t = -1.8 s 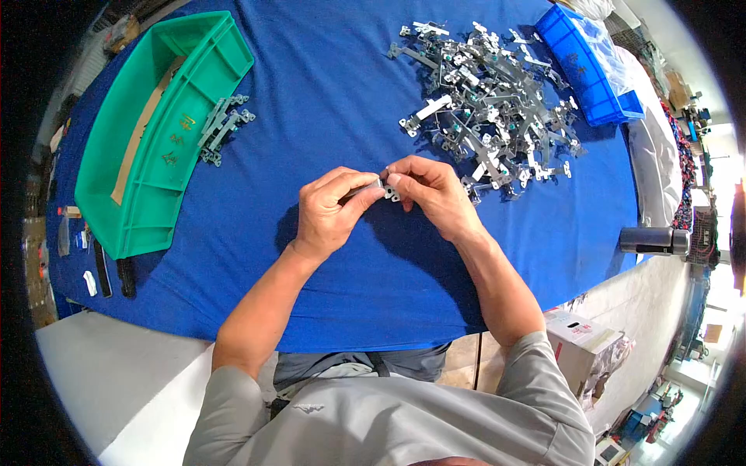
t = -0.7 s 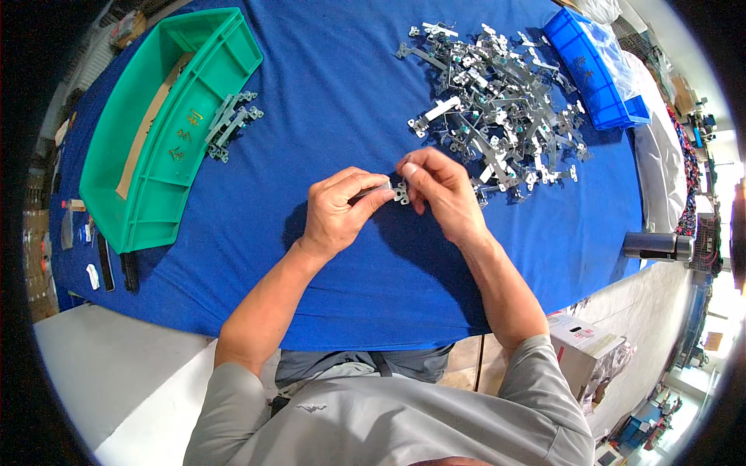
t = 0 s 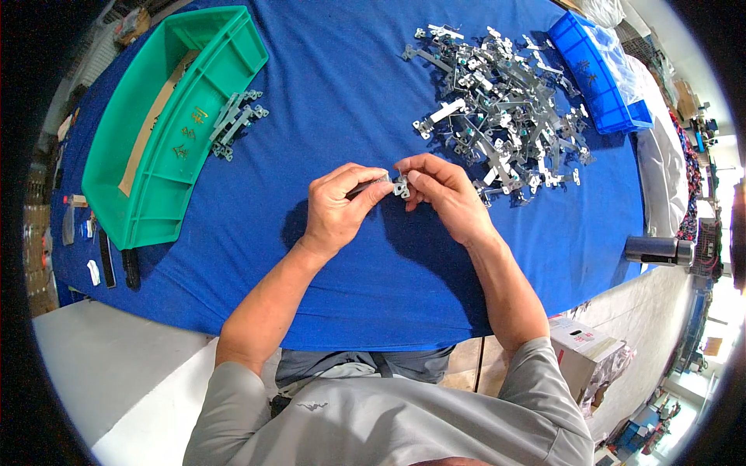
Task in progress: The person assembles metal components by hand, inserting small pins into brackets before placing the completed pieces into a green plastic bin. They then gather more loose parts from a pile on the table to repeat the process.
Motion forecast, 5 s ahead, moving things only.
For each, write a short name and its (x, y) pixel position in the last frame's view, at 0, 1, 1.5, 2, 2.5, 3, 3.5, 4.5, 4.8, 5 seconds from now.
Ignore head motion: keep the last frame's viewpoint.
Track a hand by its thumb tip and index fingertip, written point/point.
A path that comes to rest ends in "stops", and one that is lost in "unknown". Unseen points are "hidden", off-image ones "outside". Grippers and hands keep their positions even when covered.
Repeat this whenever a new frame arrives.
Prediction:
metal bracket: (378, 183) (376, 181) (378, 183) (374, 180) (381, 189) (370, 176) stops
small metal pin: (403, 175) (403, 175) (415, 158) (402, 176) (422, 155) (402, 178) stops
left hand: (386, 184)/(382, 173) (384, 184)/(381, 174) (389, 188)/(383, 176) (383, 182)/(379, 172) (393, 191)/(388, 181) (376, 176)/(373, 167) (379, 178)/(375, 168) (373, 171)/(366, 165) (372, 171)/(366, 167) (377, 174)/(371, 170)
right hand: (407, 173)/(396, 176) (404, 179)/(398, 184) (418, 163)/(413, 171) (405, 181)/(399, 186) (424, 155)/(414, 161) (406, 177)/(400, 187) (404, 179)/(399, 187) (400, 183)/(395, 189) stops

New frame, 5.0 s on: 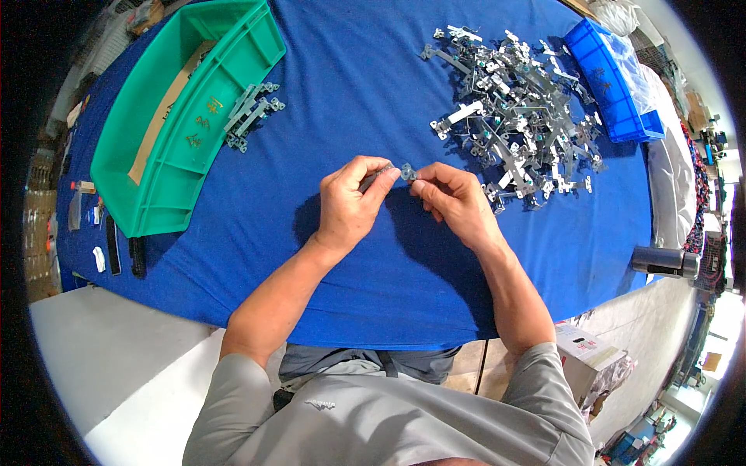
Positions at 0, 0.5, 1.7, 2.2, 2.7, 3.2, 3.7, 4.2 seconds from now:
right hand: (417, 184)/(411, 188) (415, 184)/(415, 181) (418, 180)/(413, 184) (417, 182)/(417, 176) (419, 179)/(415, 186) (419, 181)/(417, 184) (422, 175)/(423, 170) (417, 182)/(413, 185)

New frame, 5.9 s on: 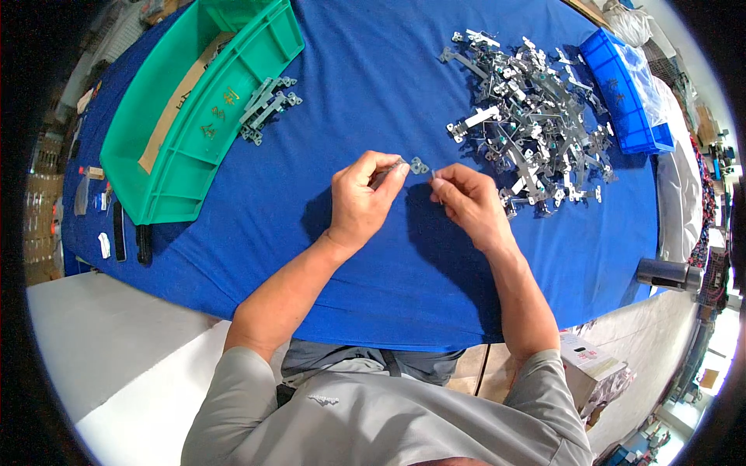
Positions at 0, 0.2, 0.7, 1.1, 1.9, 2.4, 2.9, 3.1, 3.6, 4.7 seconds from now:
metal bracket: (396, 168) (400, 171) (405, 182) (398, 167) (401, 172) (406, 180) (401, 174) (403, 175) (398, 170) (403, 165)
small metal pin: (434, 175) (430, 179) (426, 179) (430, 178) (431, 178) (451, 164) (430, 179) (429, 181) (433, 174) hidden
left hand: (406, 169)/(400, 167) (408, 168)/(403, 168) (415, 180)/(411, 173) (403, 168)/(398, 166) (407, 171)/(406, 167) (413, 177)/(409, 172) (408, 173)/(401, 172) (411, 176)/(404, 175) (404, 169)/(401, 166) (409, 167)/(406, 152)
right hand: (440, 177)/(435, 181) (432, 183)/(429, 187) (432, 180)/(432, 175) (432, 182)/(428, 192) (432, 182)/(431, 184) (450, 167)/(447, 168) (431, 185)/(430, 184) (432, 180)/(432, 170) (436, 177)/(432, 187) (440, 161)/(439, 166)

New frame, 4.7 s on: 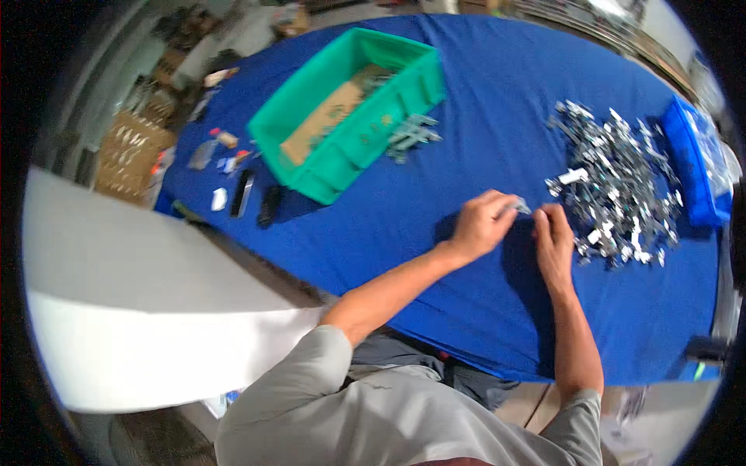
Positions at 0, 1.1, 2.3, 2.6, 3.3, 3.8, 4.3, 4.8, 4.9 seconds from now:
metal bracket: (511, 207) (415, 127) hidden hidden hidden hidden hidden hidden hidden
bunch of metal brackets: (411, 136) (411, 136) (419, 128) (420, 147) (436, 140) (319, 91) hidden hidden hidden
left hand: (515, 210)/(515, 198) (420, 137)/(417, 110) (407, 143)/(409, 121) (397, 156)/(410, 138) (413, 137)/(432, 119) (310, 99)/(314, 91) (299, 122)/(285, 110) (510, 139)/(519, 128) (575, 220)/(591, 214)
right hand: (539, 211)/(538, 215) (511, 214)/(514, 211) (501, 226)/(508, 224) unknown

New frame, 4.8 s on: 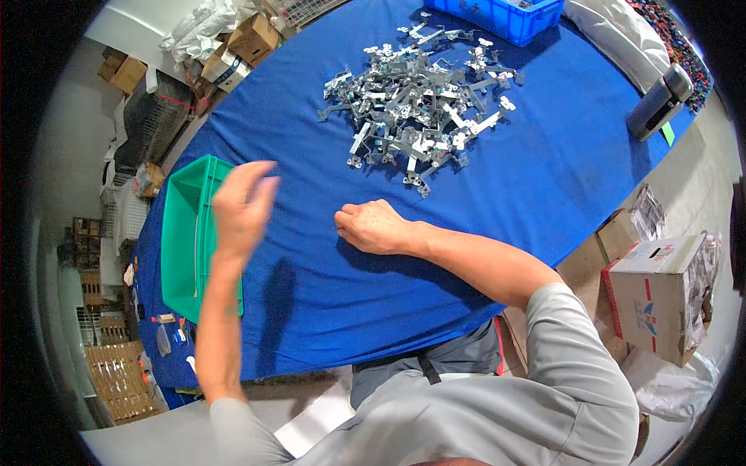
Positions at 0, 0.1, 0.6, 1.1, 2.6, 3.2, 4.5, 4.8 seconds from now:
small metal pin: hidden hidden hidden (329, 239) hidden hidden (329, 263) (327, 266)
metal bracket: hidden hidden hidden hidden hidden hidden (370, 106) (330, 128)
left hand: (271, 179)/(270, 165) (372, 173)/(378, 154) (401, 137)/(398, 127) (336, 130)/(333, 117) (374, 154)/(358, 131) (380, 149)/(365, 127) (372, 110)/(369, 104) (343, 126)/(340, 119)
right hand: (342, 232)/(346, 224) (344, 229)/(344, 220) (342, 232)/(342, 226) (339, 243)/(345, 234) (460, 13)/(469, 19) (502, 63)/(509, 73) (332, 268)/(344, 273) (331, 270)/(343, 274)

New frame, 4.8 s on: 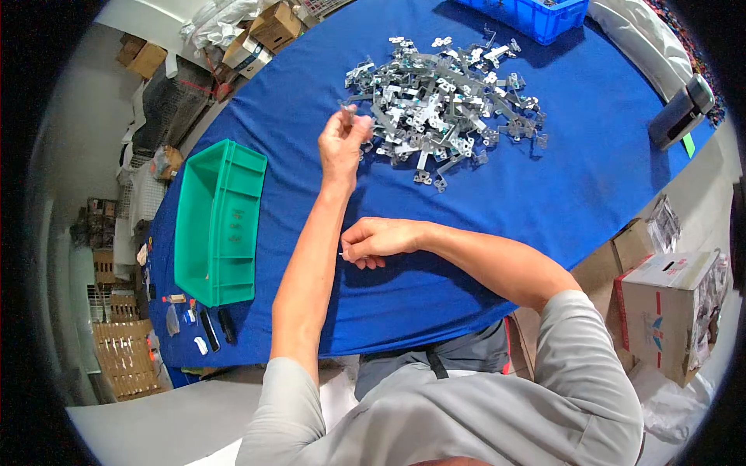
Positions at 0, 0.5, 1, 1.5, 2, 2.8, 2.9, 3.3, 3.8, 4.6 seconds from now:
small metal pin: (342, 254) (344, 254) (344, 256) (344, 256) (345, 255) (346, 254) (345, 255) (344, 256) (353, 204) (358, 209)
metal bracket: (351, 118) (360, 90) (299, 144) (306, 193) (317, 245) (310, 211) (314, 221) (320, 237) (339, 237) (349, 225)
metal bracket: hidden (395, 123) (339, 142) (330, 194) (326, 201) (314, 162) (318, 169) (339, 179) stops
left hand: (364, 116)/(361, 109) (366, 88)/(365, 84) (295, 143)/(296, 130) (306, 185)/(306, 180) (318, 223)/(313, 217) (300, 188)/(300, 185) (305, 197)/(308, 189) (319, 218)/(325, 200) (332, 219)/(328, 203) (339, 214)/(343, 204)
right hand: (345, 258)/(357, 263) (347, 259)/(357, 264) (348, 261)/(358, 265) (347, 259)/(360, 264) (348, 258)/(361, 264) (349, 258)/(361, 264) (349, 258)/(361, 263) (347, 258)/(358, 264) (356, 205)/(364, 215) (360, 208)/(364, 215)

